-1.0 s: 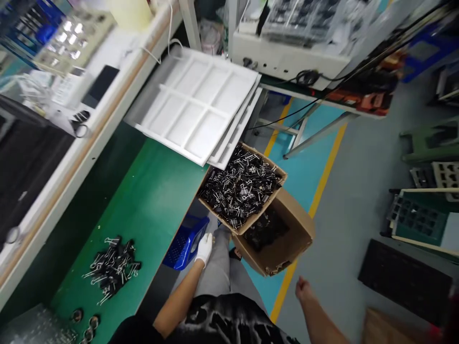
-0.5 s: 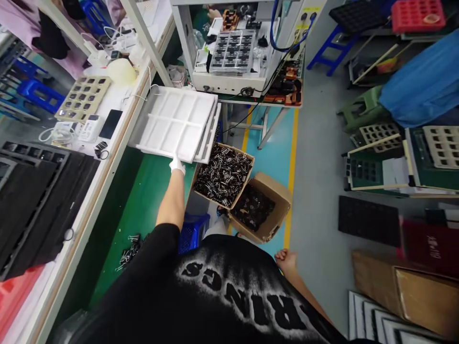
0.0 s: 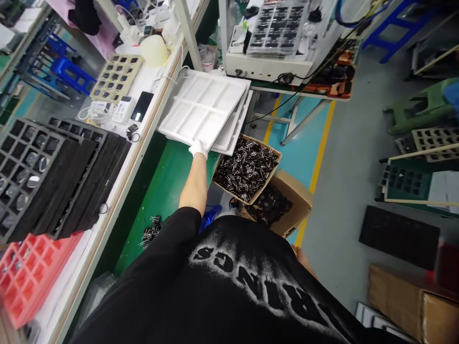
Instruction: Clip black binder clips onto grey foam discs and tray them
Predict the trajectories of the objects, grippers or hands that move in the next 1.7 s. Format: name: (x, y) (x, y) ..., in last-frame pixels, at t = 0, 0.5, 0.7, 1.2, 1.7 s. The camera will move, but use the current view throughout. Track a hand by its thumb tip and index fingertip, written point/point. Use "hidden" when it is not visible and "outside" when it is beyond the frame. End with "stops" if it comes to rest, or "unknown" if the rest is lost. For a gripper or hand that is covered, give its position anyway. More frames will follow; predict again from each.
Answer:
white foam compartment tray: (203, 107) (228, 127) (226, 147) (207, 204) (195, 196)
left hand: (200, 138)/(198, 139) (205, 198)/(201, 187) (191, 213)/(189, 203) (141, 235)/(152, 227) (182, 251)/(187, 240)
right hand: (291, 238)/(289, 240) (348, 176)/(316, 171) (349, 157)/(306, 164) (253, 208)/(254, 200) (224, 212)/(228, 205)

